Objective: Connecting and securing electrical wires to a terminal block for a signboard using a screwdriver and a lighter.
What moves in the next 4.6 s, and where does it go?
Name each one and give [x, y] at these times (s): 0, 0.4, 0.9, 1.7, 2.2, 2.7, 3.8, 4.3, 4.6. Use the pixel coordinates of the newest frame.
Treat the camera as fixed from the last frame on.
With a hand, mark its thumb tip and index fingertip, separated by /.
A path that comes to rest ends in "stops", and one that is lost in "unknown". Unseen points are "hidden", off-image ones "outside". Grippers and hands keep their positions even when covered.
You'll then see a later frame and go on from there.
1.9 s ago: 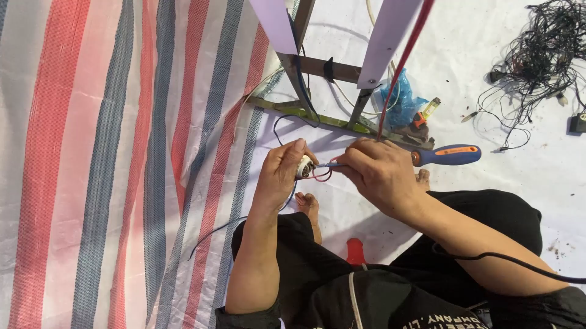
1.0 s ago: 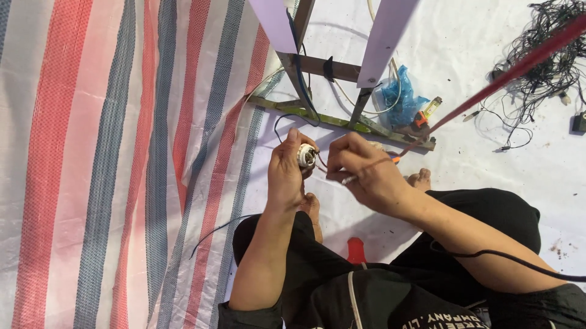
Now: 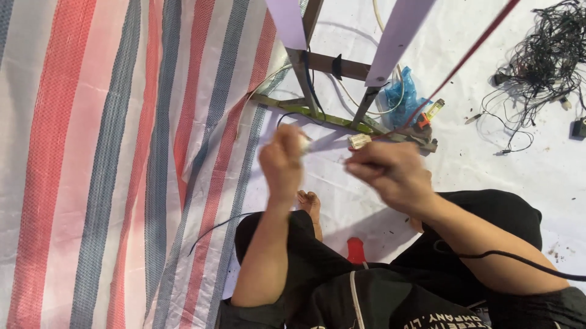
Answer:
blue and orange screwdriver: [392, 154] [391, 152] [352, 170] [446, 155] [403, 168] [480, 175] hidden [462, 179] [439, 185]
white lamp socket terminal block: [301, 143] [319, 142] [371, 144] hidden hidden hidden hidden hidden hidden
cream ribbed socket cap: [359, 142] hidden hidden [382, 188] [394, 161] [464, 165] [413, 177] [415, 175] [408, 171]
red twin electrical cable: [462, 62] [453, 46] [318, 78] [461, 4] hidden hidden hidden hidden hidden
left hand: [296, 131]/[303, 141] [304, 131]/[319, 127] [372, 126]/[370, 125] [381, 190]/[377, 196] [373, 141]/[390, 123] [354, 7]/outside outside outside outside
right hand: [347, 169]/[349, 166] [353, 166]/[356, 158] [361, 222]/[362, 215] [415, 119]/[411, 109] [370, 181]/[376, 134] [442, 173]/[445, 153] [393, 179]/[396, 174] [395, 177]/[397, 170] [386, 175]/[396, 168]

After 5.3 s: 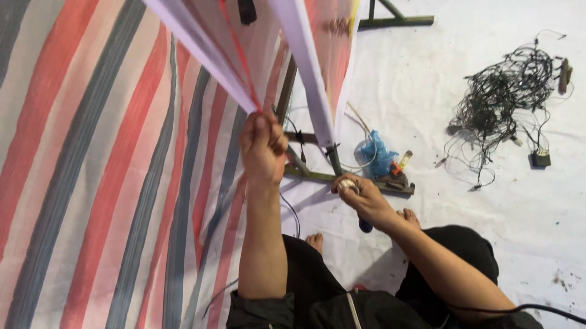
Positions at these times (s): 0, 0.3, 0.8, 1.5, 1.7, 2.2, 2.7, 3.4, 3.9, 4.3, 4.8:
blue and orange screwdriver: [364, 219] [365, 212] [351, 207] [375, 178] [384, 168] hidden hidden [365, 151] [374, 152] [371, 152] [371, 148]
cream ribbed socket cap: [348, 187] [353, 176] [348, 170] [348, 170] [341, 167] hidden hidden [319, 169] [318, 162] [323, 162] [329, 163]
red twin electrical cable: [241, 57] [278, 44] [319, 84] [331, 88] [327, 87] [343, 89] [339, 98] [337, 98] stops
left hand: [258, 118]/[271, 123] [286, 97]/[298, 100] [328, 155]/[337, 154] [334, 151]/[344, 148] [322, 150]/[330, 151] [349, 174]/[350, 159] [345, 171]/[342, 166] [321, 187]/[306, 138] [319, 177]/[312, 150] [329, 180]/[316, 154] [335, 181]/[322, 155]
right hand: [335, 185]/[332, 192] [348, 167]/[342, 182] [357, 157]/[338, 164] [334, 177]/[347, 147] [326, 171]/[331, 140] [345, 157]/[345, 155] [343, 166]/[346, 161] [336, 156]/[338, 152] [337, 159]/[339, 149] [333, 162]/[337, 149] [337, 156]/[339, 146]

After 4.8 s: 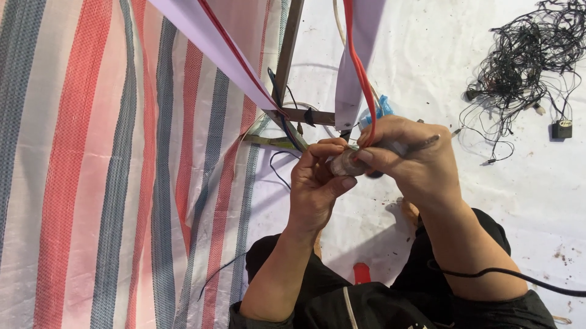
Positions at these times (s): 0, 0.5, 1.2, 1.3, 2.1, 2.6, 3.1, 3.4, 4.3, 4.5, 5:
blue and orange screwdriver: [409, 150] [410, 154] [432, 149] [436, 148] [408, 159] [392, 166] [385, 174] [386, 175] [384, 181] [381, 186] [377, 178]
white lamp socket terminal block: hidden hidden hidden hidden hidden hidden hidden hidden [380, 162] [383, 152] [385, 150]
cream ribbed socket cap: [347, 164] [351, 165] [357, 137] [353, 127] [381, 120] [328, 85] [350, 125] [365, 144] [343, 129] [335, 118] [343, 120]
red twin electrical cable: [361, 75] [355, 79] [333, 64] [323, 61] [348, 55] [297, 44] [336, 65] [332, 66] [322, 63] [313, 59] [317, 55]
left hand: [354, 186]/[338, 153] [360, 183]/[358, 149] [342, 145]/[352, 100] [334, 130]/[346, 98] [367, 132]/[369, 97] [308, 99]/[298, 69] [328, 130]/[313, 83] [366, 173]/[359, 153] [355, 152]/[349, 136] [354, 154]/[345, 140] [366, 160]/[358, 149]
right hand: [360, 158]/[365, 145] [358, 167]/[363, 152] [386, 129]/[385, 113] [396, 139]/[393, 135] [374, 146]/[384, 127] [375, 151]/[373, 152] [370, 155]/[371, 155] [369, 156]/[369, 158] [369, 162]/[361, 161] [398, 143]/[371, 114] [364, 174]/[378, 133]

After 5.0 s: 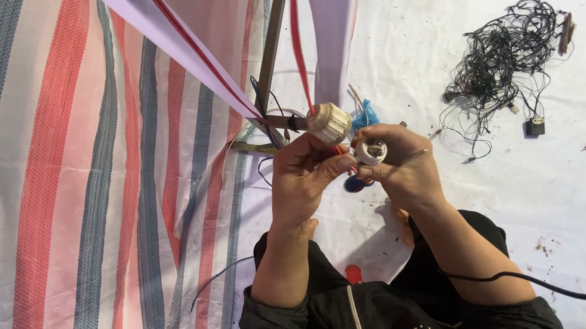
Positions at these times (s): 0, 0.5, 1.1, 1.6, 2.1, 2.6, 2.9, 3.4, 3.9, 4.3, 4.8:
blue and orange screwdriver: [364, 179] hidden hidden hidden hidden hidden [378, 188] [424, 151] [378, 187] [379, 176] [369, 178]
white lamp socket terminal block: [371, 152] [361, 161] [351, 170] [339, 174] [349, 183] [338, 180] [339, 176] [338, 176] [338, 174] [335, 171] [333, 170]
cream ribbed socket cap: [329, 123] [318, 132] [313, 117] [318, 116] [337, 130] [335, 120] [331, 117] [333, 120] [341, 121] [330, 116] [327, 114]
red twin electrical cable: [300, 62] [277, 60] [280, 56] [296, 57] [322, 61] [315, 61] [310, 59] [316, 62] [317, 62] [308, 61] [313, 60]
left hand: [352, 162]/[345, 152] [343, 161]/[330, 149] [336, 143]/[331, 139] [322, 138]/[331, 142] [341, 151]/[342, 141] [346, 150]/[344, 146] [341, 145]/[343, 146] [347, 144]/[346, 147] [351, 146]/[350, 145] [341, 144]/[340, 140] [334, 140]/[341, 136]
right hand: [352, 176]/[363, 136] [345, 179]/[364, 146] [337, 182]/[359, 156] [331, 184]/[341, 156] [345, 170]/[341, 160] [361, 159]/[356, 158] [365, 156]/[359, 163] [356, 145]/[354, 148] [363, 156]/[360, 171] [361, 151]/[356, 148] [356, 156]/[353, 154]

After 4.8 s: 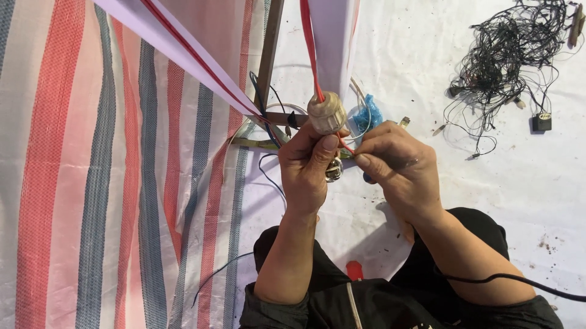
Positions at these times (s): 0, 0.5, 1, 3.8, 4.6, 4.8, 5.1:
cream ribbed socket cap: [327, 112] [325, 116] [331, 119] [263, 179] [328, 154] [307, 154] [325, 154]
red twin electrical cable: [312, 57] [309, 57] [310, 56] [240, 163] [283, 65] [273, 69] [288, 87]
yellow lighter: [404, 123] [404, 123] [404, 123] [400, 135] [497, 198] [584, 160] [475, 180]
left hand: [334, 139]/[341, 135] [335, 139]/[345, 126] [344, 141]/[352, 130] [311, 217]/[313, 217] [396, 195]/[397, 191] [371, 186]/[376, 182] [386, 185]/[391, 184]
right hand: [356, 155]/[354, 153] [344, 167]/[342, 156] [340, 172]/[340, 156] [386, 149]/[392, 141] [420, 167]/[400, 167] [488, 126]/[468, 141] [400, 163]/[401, 150]

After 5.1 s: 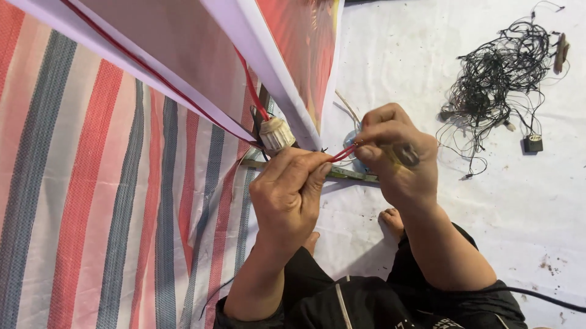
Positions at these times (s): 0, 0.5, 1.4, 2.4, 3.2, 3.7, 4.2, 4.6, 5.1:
cream ribbed socket cap: [277, 135] [281, 138] [274, 141] [286, 144] [292, 140] [298, 144] stops
red twin electrical cable: [250, 84] [255, 90] [250, 91] [273, 118] [279, 108] [284, 116] stops
yellow lighter: [403, 155] [408, 151] [426, 131] [481, 114] [381, 149] [372, 161] [368, 161] stops
left hand: [328, 160]/[334, 161] [339, 160]/[340, 161] [324, 169]/[323, 166] [335, 170]/[334, 164] [321, 163]/[324, 162] [336, 166]/[336, 164] stops
right hand: [355, 151]/[356, 139] [359, 157]/[365, 135] [388, 132]/[381, 125] [436, 111]/[428, 102] [407, 130]/[361, 153] [379, 149]/[351, 164] [374, 147]/[349, 161] stops

